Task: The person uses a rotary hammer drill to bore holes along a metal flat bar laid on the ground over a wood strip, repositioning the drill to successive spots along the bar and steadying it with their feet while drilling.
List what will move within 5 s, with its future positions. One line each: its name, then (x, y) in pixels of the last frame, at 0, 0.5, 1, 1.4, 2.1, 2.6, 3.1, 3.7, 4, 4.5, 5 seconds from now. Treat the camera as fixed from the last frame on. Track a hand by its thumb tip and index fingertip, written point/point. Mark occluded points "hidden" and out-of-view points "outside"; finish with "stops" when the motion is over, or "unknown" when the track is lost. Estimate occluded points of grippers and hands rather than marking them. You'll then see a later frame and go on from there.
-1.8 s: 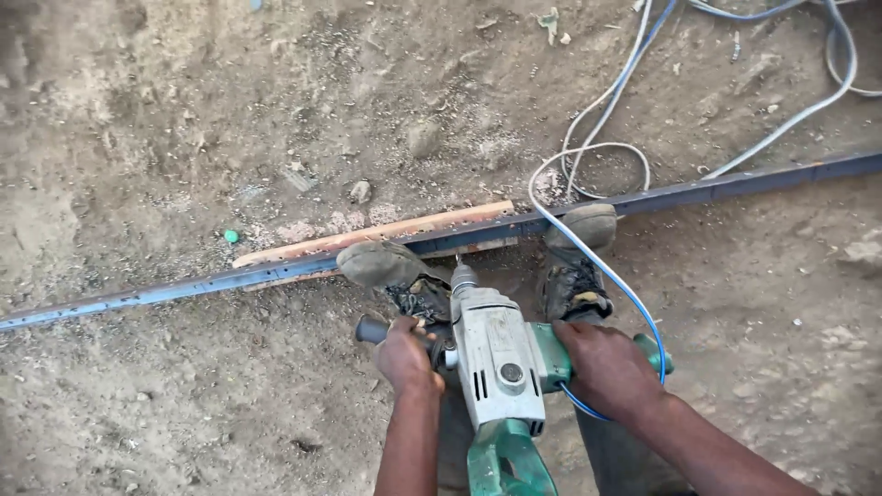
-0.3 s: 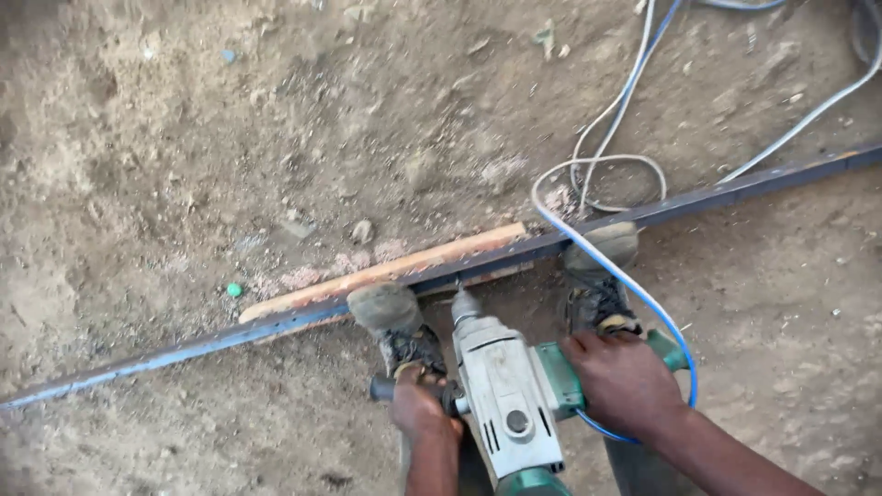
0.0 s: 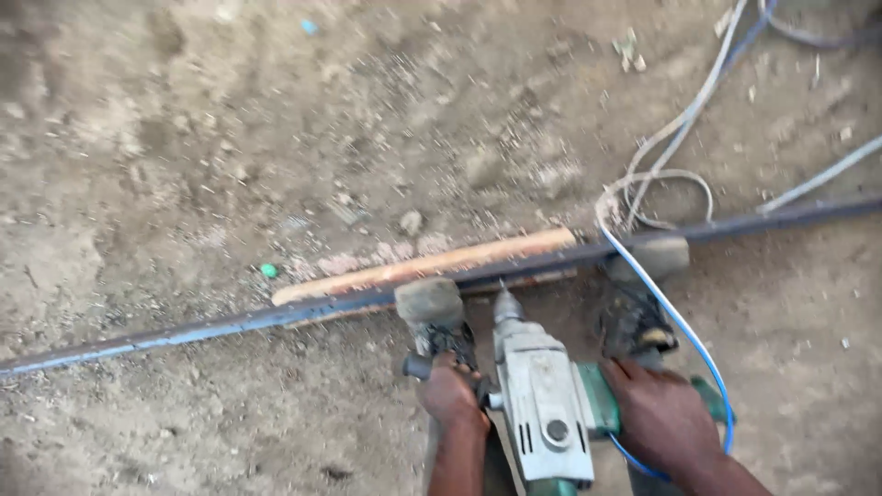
left hand: (456, 358)/(457, 350) (448, 355)/(445, 352) (448, 355)/(454, 347) (457, 343)/(456, 345) (449, 343)/(456, 349) (449, 341)/(460, 349) (453, 337)/(462, 346) (452, 337)/(462, 344) (465, 354)/(464, 358) (447, 366)/(442, 369) (431, 355)/(423, 357)
right hand: (626, 403)/(607, 368) (622, 402)/(610, 369) (625, 391)/(614, 366) (630, 387)/(612, 359) (599, 388)/(608, 357) (616, 369)/(608, 348) (626, 363)/(612, 343) (618, 359)/(610, 340) (625, 353)/(615, 344) (636, 418)/(624, 400) (602, 407)/(586, 382)

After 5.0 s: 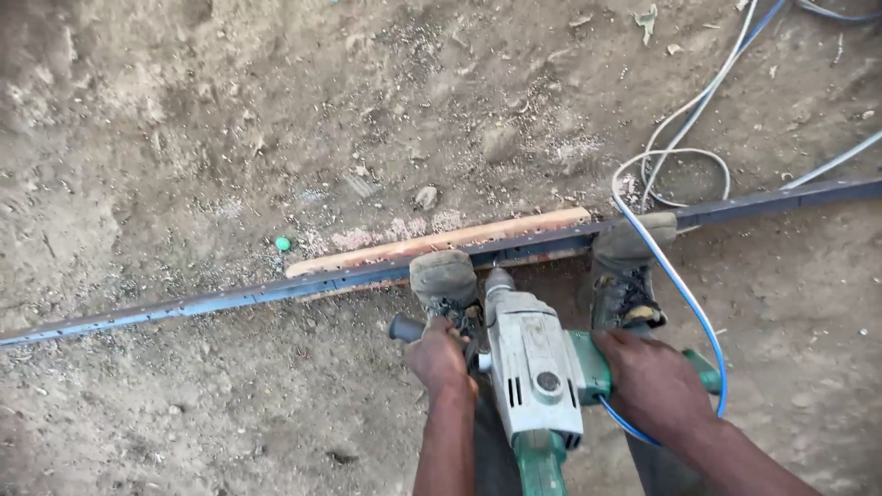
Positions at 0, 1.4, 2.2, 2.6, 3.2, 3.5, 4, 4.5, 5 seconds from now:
left hand: (447, 321)/(440, 323) (498, 257)/(471, 254) (457, 308)/(452, 313) (458, 309)/(452, 313) (456, 315)/(450, 317) (452, 316)/(448, 319) (442, 316)/(441, 322) (453, 315)/(451, 315) (434, 358)/(431, 360)
right hand: (618, 377)/(602, 352) (613, 368)/(605, 330) (613, 365)/(605, 337) (620, 358)/(611, 334) (621, 355)/(614, 340) (621, 353)/(613, 339) (617, 335)/(608, 325) (619, 333)/(605, 313) (640, 459)/(622, 409)

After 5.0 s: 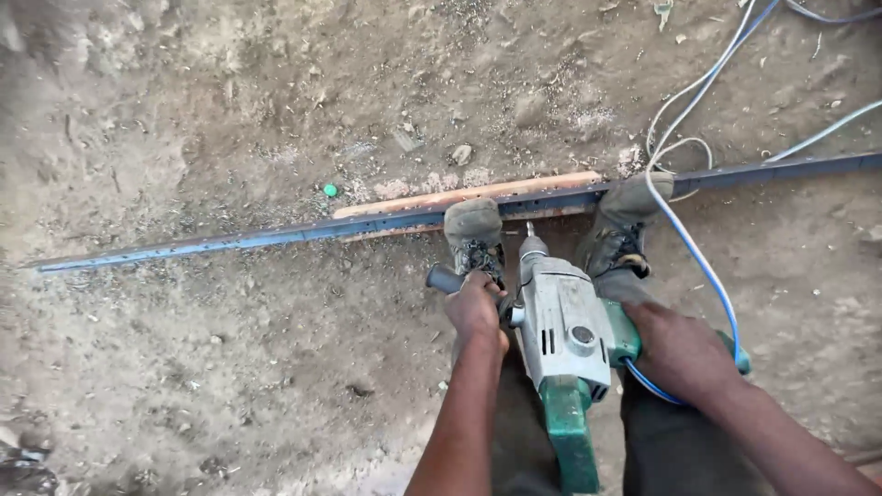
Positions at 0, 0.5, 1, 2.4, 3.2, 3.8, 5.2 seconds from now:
left hand: (487, 272)/(485, 273) (504, 296)/(503, 298) (508, 286)/(500, 292) (417, 260)/(409, 262) (415, 269)/(416, 270) (413, 261)/(414, 259) (415, 266)/(427, 269)
right hand: (639, 345)/(627, 314) (650, 344)/(631, 317) (658, 344)/(632, 313) (544, 316)/(533, 282) (535, 305)/(537, 286) (532, 299)/(539, 279) (547, 278)/(543, 269)

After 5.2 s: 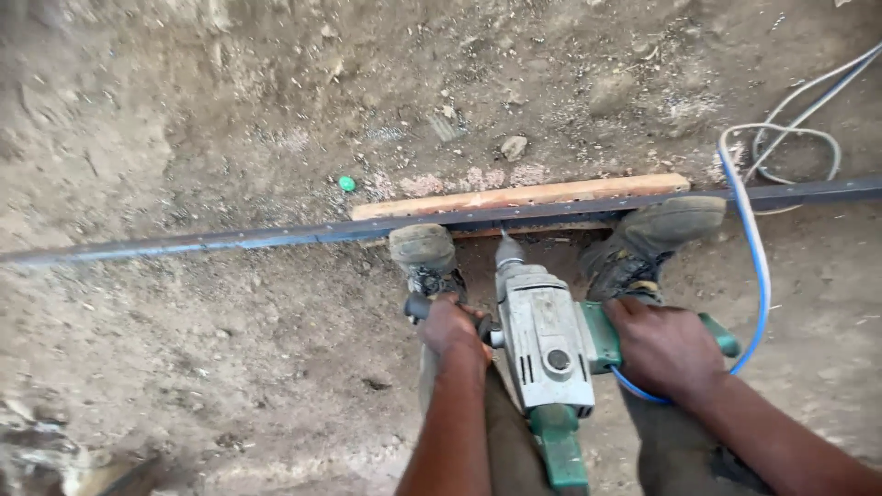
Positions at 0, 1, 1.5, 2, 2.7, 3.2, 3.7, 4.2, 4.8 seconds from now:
left hand: (448, 297)/(462, 301) (451, 282)/(456, 284) (461, 299)/(449, 305) (433, 309)/(429, 309) (433, 295)/(431, 295) (429, 289)/(429, 292) (432, 298)/(425, 299) (429, 300)/(438, 311) (424, 292)/(433, 305)
right hand: (620, 333)/(614, 319) (613, 322)/(603, 301) (617, 359)/(609, 331) (606, 372)/(587, 338) (596, 361)/(575, 314) (588, 361)/(572, 326) (597, 350)/(582, 320) (599, 343)/(588, 322) (592, 342)/(590, 320)

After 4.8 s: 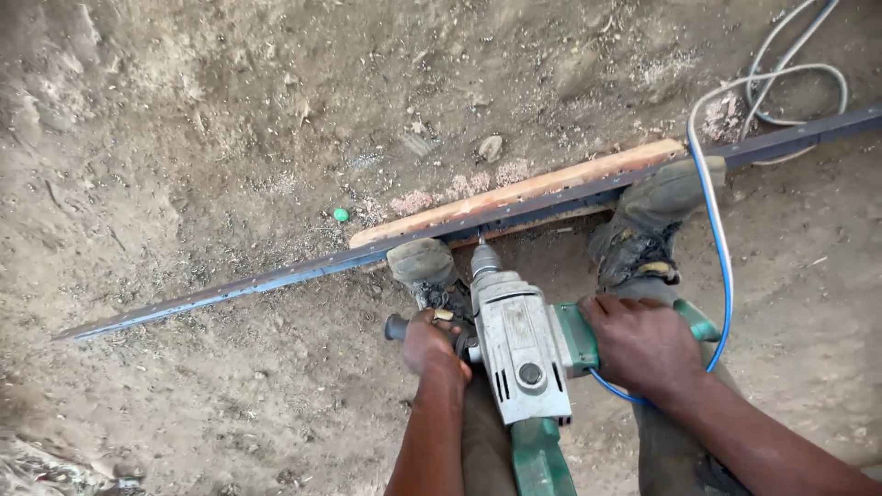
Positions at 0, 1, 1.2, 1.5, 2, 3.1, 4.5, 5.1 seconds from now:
left hand: (426, 309)/(438, 320) (429, 314)/(440, 319) (427, 312)/(439, 318) (425, 313)/(435, 318) (426, 311)/(436, 317) (425, 309)/(435, 312) (465, 393)/(459, 398) (387, 439)/(385, 451)
right hand: (601, 334)/(595, 311) (605, 332)/(590, 310) (604, 327)/(590, 306) (603, 329)/(590, 306) (600, 335)/(594, 313) (601, 329)/(589, 306) (658, 486)/(644, 434) outside/(599, 471)

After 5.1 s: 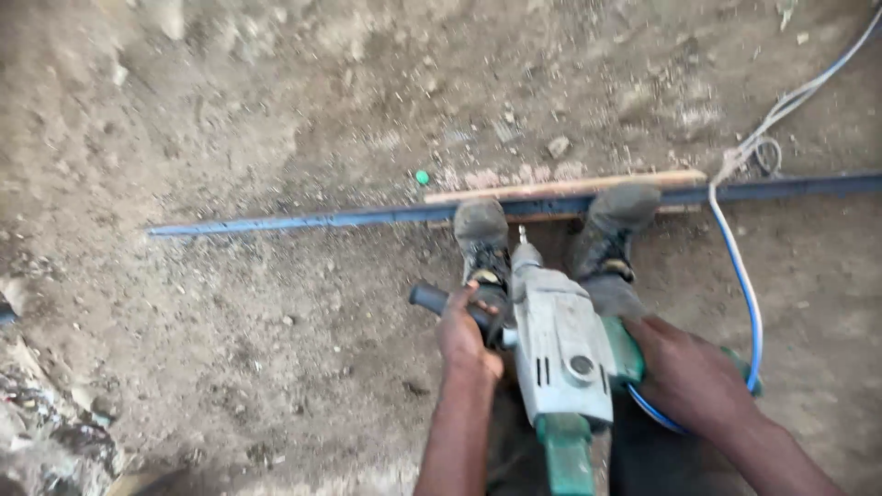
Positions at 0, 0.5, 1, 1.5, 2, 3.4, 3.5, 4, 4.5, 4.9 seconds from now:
left hand: (477, 285)/(472, 297) (572, 282)/(567, 288) (534, 250)/(529, 254) (408, 252)/(407, 263) (419, 245)/(414, 254) (422, 259)/(419, 258) (423, 260)/(419, 258) (418, 247)/(416, 250) (413, 237)/(413, 241) (411, 236)/(410, 235)
right hand: (637, 372)/(627, 341) (747, 357)/(710, 314) (686, 339)/(669, 300) (525, 331)/(517, 290) (538, 310)/(523, 274) (540, 263)/(533, 246) (538, 267)/(532, 246) (540, 285)/(524, 252) (536, 276)/(524, 247) (537, 267)/(529, 246)

